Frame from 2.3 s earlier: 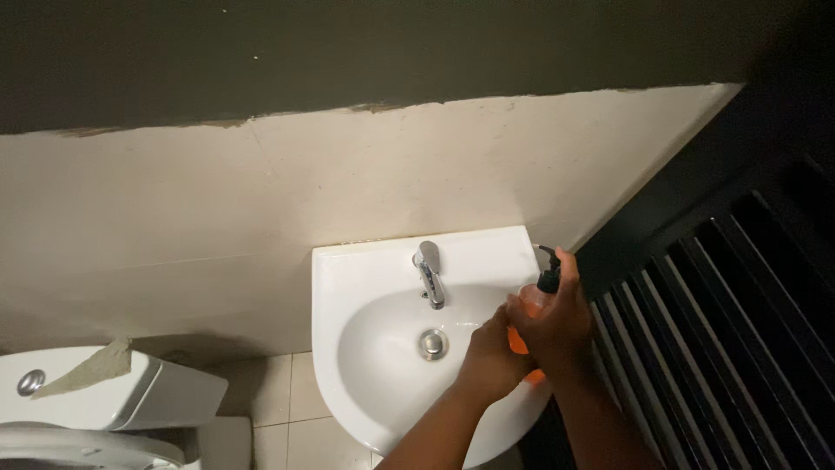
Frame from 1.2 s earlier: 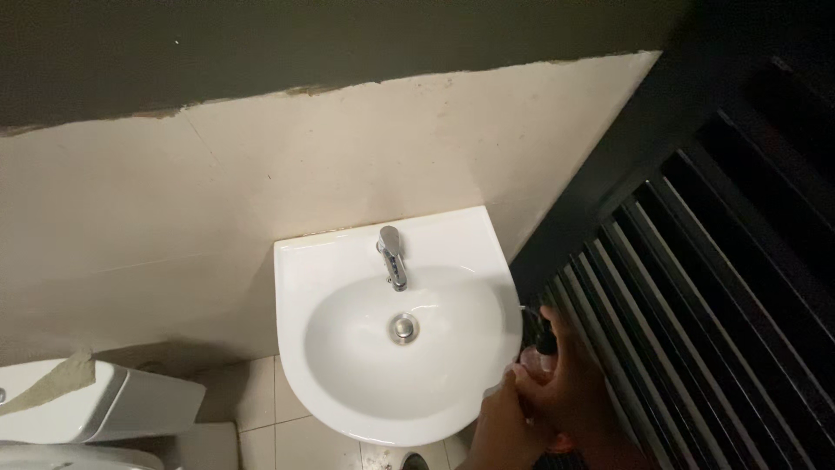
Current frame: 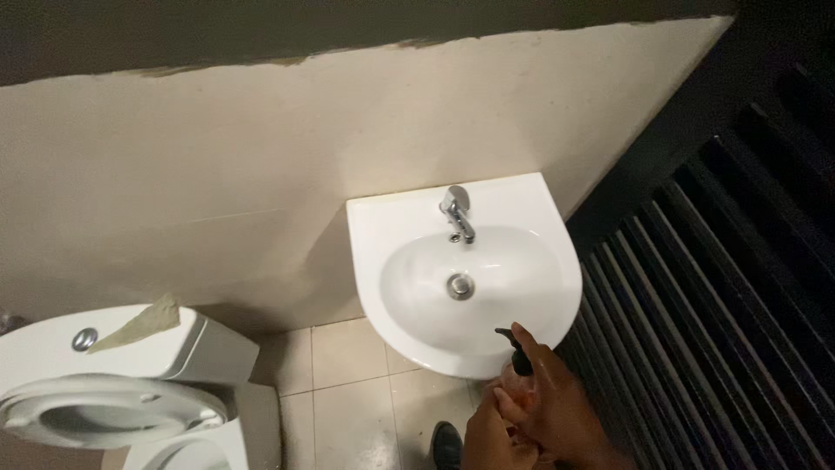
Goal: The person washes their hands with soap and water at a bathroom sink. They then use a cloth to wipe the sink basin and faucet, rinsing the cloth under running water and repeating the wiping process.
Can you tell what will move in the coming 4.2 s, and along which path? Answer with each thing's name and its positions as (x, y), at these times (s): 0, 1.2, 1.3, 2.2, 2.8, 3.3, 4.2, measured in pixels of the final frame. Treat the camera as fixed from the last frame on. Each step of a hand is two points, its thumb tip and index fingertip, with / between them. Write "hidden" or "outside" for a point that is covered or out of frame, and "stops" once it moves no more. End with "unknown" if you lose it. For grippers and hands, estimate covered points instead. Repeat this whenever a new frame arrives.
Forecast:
orange soap pump bottle: (518, 389) (511, 402) (529, 406) (591, 365) (605, 294) (598, 273) (319, 261)
left hand: (533, 435)/(513, 382) (510, 454)/(493, 405) (523, 456)/(511, 408) (605, 404)/(583, 368) (628, 317)/(603, 292) (622, 306)/(583, 266) (316, 271)/(268, 243)
right hand: (494, 396)/(516, 319) (473, 401)/(526, 337) (495, 405)/(549, 346) (571, 352)/(621, 297) (587, 283)/(629, 225) (580, 265)/(654, 203) (271, 285)/(270, 199)

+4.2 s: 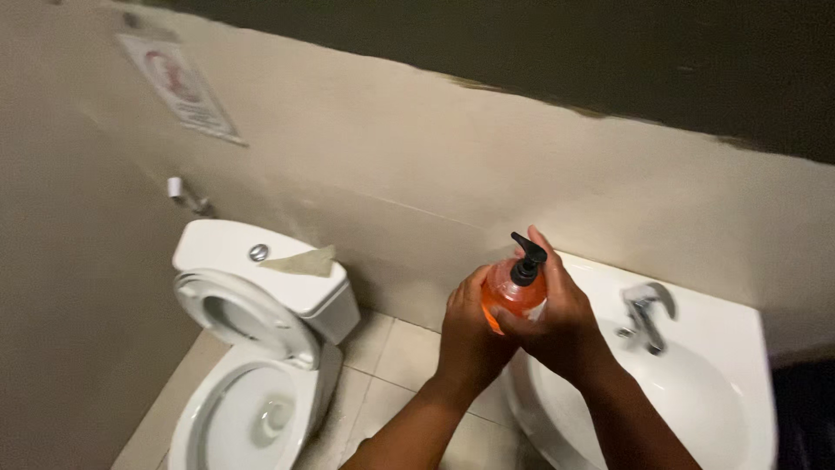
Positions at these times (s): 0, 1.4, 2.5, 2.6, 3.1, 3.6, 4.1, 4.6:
orange soap pump bottle: (514, 295) (215, 246) (209, 254) stops
gray-green cleaning cloth: (304, 262) (304, 262) (293, 293) (300, 286) (389, 271) (553, 359) (635, 393) (655, 403)
chrome faucet lever: (655, 296) (655, 296) (655, 296) (655, 296) (655, 296) (655, 296) (671, 314) (660, 308)
left hand: (528, 312)/(497, 265) (180, 245)/(159, 228) (186, 285)/(178, 258) (205, 284)/(202, 258) (387, 269)/(385, 254) (555, 363)/(560, 349) (631, 392)/(614, 359) (654, 386)/(656, 371)
right hand: (491, 308)/(533, 231) (151, 252)/(163, 222) (289, 286)/(293, 279) (297, 281)/(305, 278) (395, 244)/(394, 244) (612, 309)/(612, 295) (682, 332)/(678, 297) (676, 325)/(672, 310)

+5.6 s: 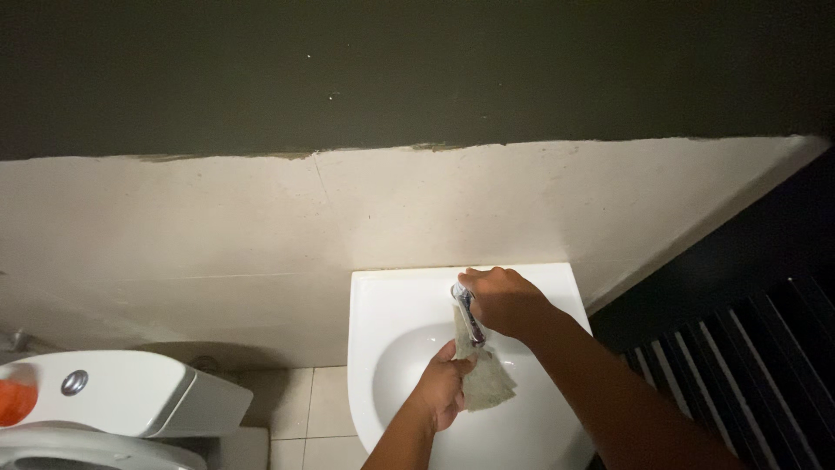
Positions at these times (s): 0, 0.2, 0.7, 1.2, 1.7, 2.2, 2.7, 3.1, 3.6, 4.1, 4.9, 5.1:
gray-green cleaning cloth: (481, 371) (480, 371) (478, 378) (466, 379) (410, 299) (385, 290) (386, 283) (399, 279) (392, 270) (353, 284) (362, 282) (365, 281)
left hand: (473, 357)/(480, 343) (470, 356)/(478, 340) (469, 366)/(477, 348) (458, 366)/(459, 345) (365, 328)/(359, 313) (313, 345)/(331, 338) (303, 347)/(323, 339) (331, 366)/(337, 348) (339, 358)/(341, 342) (331, 358)/(340, 345) (291, 374)/(324, 363) (290, 378)/(324, 363)
right hand: (478, 303)/(465, 279) (473, 308)/(464, 280) (468, 309)/(458, 281) (505, 336)/(510, 340) (415, 337)/(422, 303) (356, 338)/(387, 284) (352, 330)/(388, 282) (367, 334)/(397, 281) (359, 330)/(386, 276) (341, 344)/(358, 293) (345, 411)/(336, 339) (359, 353)/(361, 294)

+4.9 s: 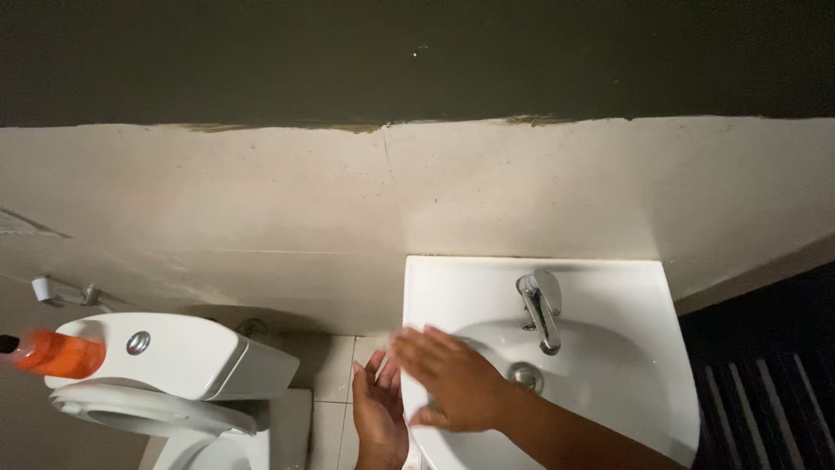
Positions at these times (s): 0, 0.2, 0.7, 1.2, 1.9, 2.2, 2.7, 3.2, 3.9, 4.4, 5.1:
gray-green cleaning cloth: (433, 269) (436, 269) (441, 261) (438, 260) (381, 384) (395, 326) (447, 345) (510, 372) (449, 348) (590, 385) (574, 418)
left hand: (356, 363)/(387, 351) (355, 368)/(388, 351) (352, 377)/(388, 357) (357, 380)/(387, 364) (347, 383)/(388, 371) (335, 385)/(386, 359) (334, 391)/(389, 365) (345, 393)/(395, 371) (385, 393)/(400, 369) (404, 399)/(401, 376) (423, 393)/(402, 372)
right hand: (415, 410)/(404, 331) (428, 347)/(432, 283) (425, 334)/(437, 275) (427, 327)/(441, 267) (410, 462)/(396, 385) (402, 408)/(406, 351) (409, 411)/(438, 361) (469, 401)/(506, 361) (420, 369)/(454, 347) (567, 446)/(592, 382) (531, 465)/(567, 407)

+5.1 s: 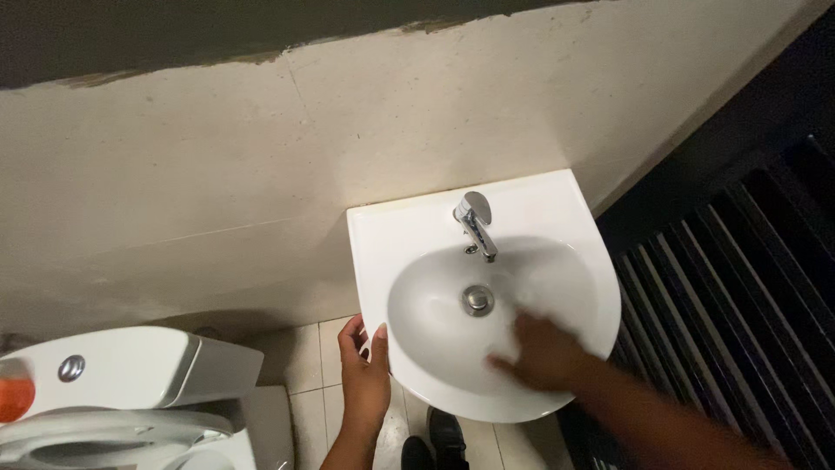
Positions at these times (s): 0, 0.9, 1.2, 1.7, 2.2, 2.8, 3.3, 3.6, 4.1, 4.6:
gray-green cleaning cloth: (521, 315) (545, 328) (395, 364) (536, 324) (459, 265) (494, 244) (502, 261) (471, 274) (434, 330) (551, 247)
right hand: (489, 362)/(515, 310) (526, 349)/(546, 321) (373, 453)/(396, 382) (508, 356)/(531, 340) (431, 249)/(459, 257) (438, 237)/(480, 238) (447, 253)/(490, 257) (420, 310)/(454, 279) (442, 381)/(431, 355) (552, 305)/(559, 254)

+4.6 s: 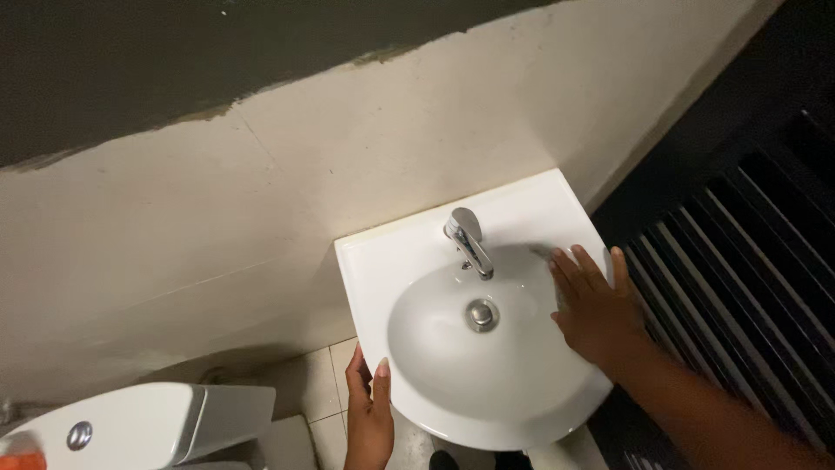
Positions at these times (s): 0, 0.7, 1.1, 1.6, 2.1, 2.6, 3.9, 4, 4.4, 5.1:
gray-green cleaning cloth: (548, 256) (515, 231) (487, 226) (524, 223) (540, 209) (510, 253) (517, 191) (496, 194) (554, 278) (545, 307)
right hand: (555, 316)/(557, 262) (499, 246)/(511, 200) (485, 242)/(484, 201) (522, 223)/(532, 189) (525, 228)/(540, 191) (518, 251)/(515, 218) (478, 235)/(464, 202) (488, 230)/(473, 199) (570, 289)/(558, 274) (548, 352)/(560, 313)

